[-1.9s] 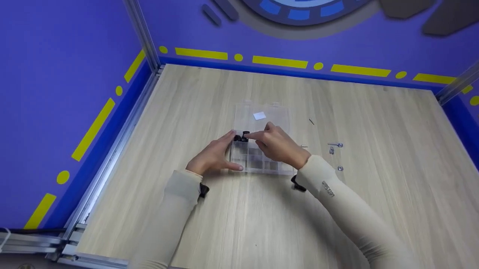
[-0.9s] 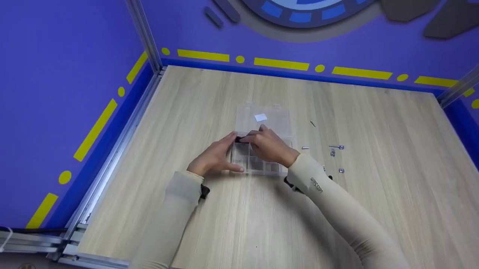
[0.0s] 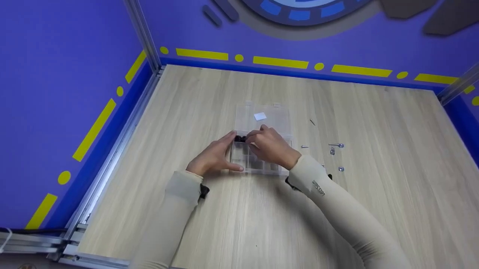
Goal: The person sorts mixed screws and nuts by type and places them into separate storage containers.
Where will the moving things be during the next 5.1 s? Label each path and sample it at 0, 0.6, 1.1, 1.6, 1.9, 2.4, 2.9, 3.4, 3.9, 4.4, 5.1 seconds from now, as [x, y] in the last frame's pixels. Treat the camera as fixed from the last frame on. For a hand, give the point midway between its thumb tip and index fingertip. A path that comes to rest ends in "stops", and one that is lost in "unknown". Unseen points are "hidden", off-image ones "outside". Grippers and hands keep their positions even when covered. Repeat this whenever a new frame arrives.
thin dark screw: [312, 122] [312, 122] [312, 122] [313, 122] [313, 122] hidden hidden hidden [309, 122] [283, 129] [256, 138]
right hand: [250, 147] [251, 146] [280, 130] [307, 124] [313, 124] [322, 124] [320, 124] [319, 125] [309, 127] [283, 133] [257, 140]

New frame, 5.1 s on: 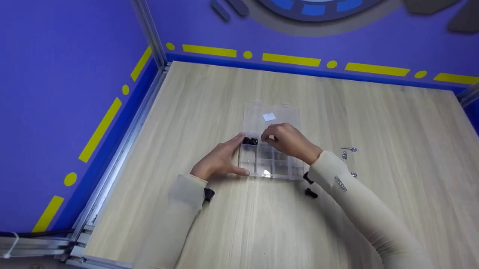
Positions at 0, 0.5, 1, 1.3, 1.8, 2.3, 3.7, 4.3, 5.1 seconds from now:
long silver screw: [345, 148] [345, 148] [345, 148] [345, 148] [346, 148] [347, 148] [342, 139] [321, 135] [290, 132]
right hand: [266, 143] [268, 147] [268, 148] [277, 142] [323, 145] [348, 154] [344, 142] [324, 139] [291, 137]

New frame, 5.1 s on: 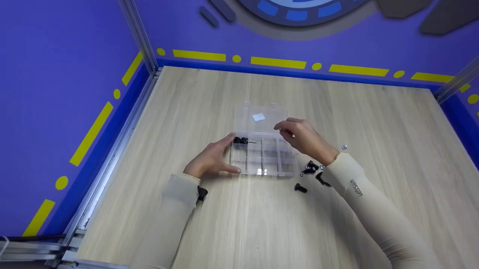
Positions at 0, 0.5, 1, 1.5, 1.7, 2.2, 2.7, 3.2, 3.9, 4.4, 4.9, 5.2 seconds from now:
long silver screw: [278, 130] [263, 132] [257, 135] [256, 139] [257, 140] stops
short silver screw: hidden hidden hidden hidden hidden hidden hidden hidden [304, 147] [303, 147] [301, 141] [291, 138]
right hand: [280, 134] [265, 136] [259, 138] [257, 143] [259, 144] [261, 145] [277, 141] [300, 146] [307, 151] [308, 150] [302, 145] [295, 142]

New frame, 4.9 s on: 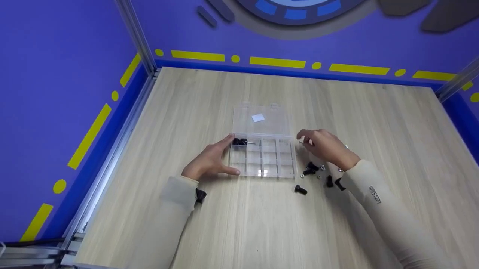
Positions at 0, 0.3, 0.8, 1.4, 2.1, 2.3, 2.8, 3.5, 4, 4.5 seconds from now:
short silver screw: [301, 142] [291, 139] [270, 135] [256, 139] [256, 143] [255, 143] [255, 146] stops
right hand: [302, 146] [295, 143] [272, 140] [258, 142] [258, 146] [258, 146] [259, 148] [273, 139] [301, 150] [300, 159]

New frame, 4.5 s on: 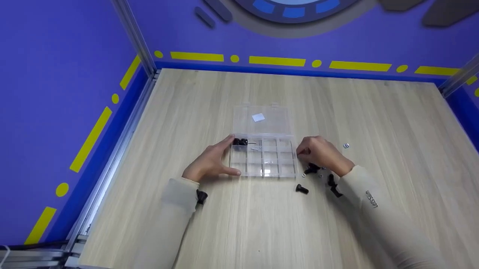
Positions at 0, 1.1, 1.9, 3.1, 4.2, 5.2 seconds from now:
tiny silver screw: [297, 154] [300, 144] [297, 140] [255, 135] [249, 141] [249, 143]
right hand: [301, 158] [300, 148] [298, 144] [261, 138] [253, 146] [255, 147]

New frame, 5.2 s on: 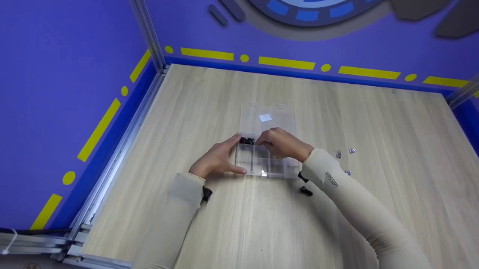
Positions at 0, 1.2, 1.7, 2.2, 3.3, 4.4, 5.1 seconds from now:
right hand: [262, 147] [262, 148] [275, 140] [314, 140] [353, 155] stops

